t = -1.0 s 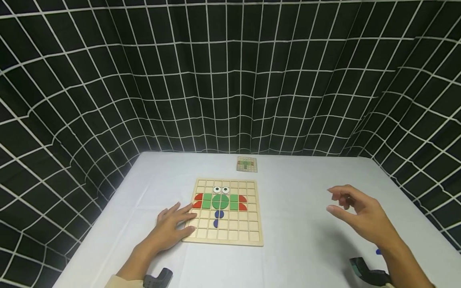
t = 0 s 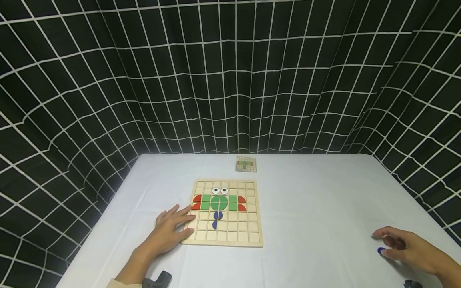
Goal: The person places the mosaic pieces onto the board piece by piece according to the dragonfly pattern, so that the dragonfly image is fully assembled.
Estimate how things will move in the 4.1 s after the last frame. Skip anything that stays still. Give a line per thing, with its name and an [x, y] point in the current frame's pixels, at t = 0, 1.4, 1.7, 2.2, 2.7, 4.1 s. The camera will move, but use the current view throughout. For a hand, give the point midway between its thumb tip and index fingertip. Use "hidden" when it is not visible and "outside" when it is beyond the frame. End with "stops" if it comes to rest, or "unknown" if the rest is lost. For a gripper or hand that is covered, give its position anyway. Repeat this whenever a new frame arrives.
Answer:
blue semicircular mosaic piece: [381, 250] [375, 238] [375, 237] [355, 213] [301, 203] [220, 216]
right hand: [381, 245] [375, 240] [375, 238] [355, 214] [303, 205] [223, 216]

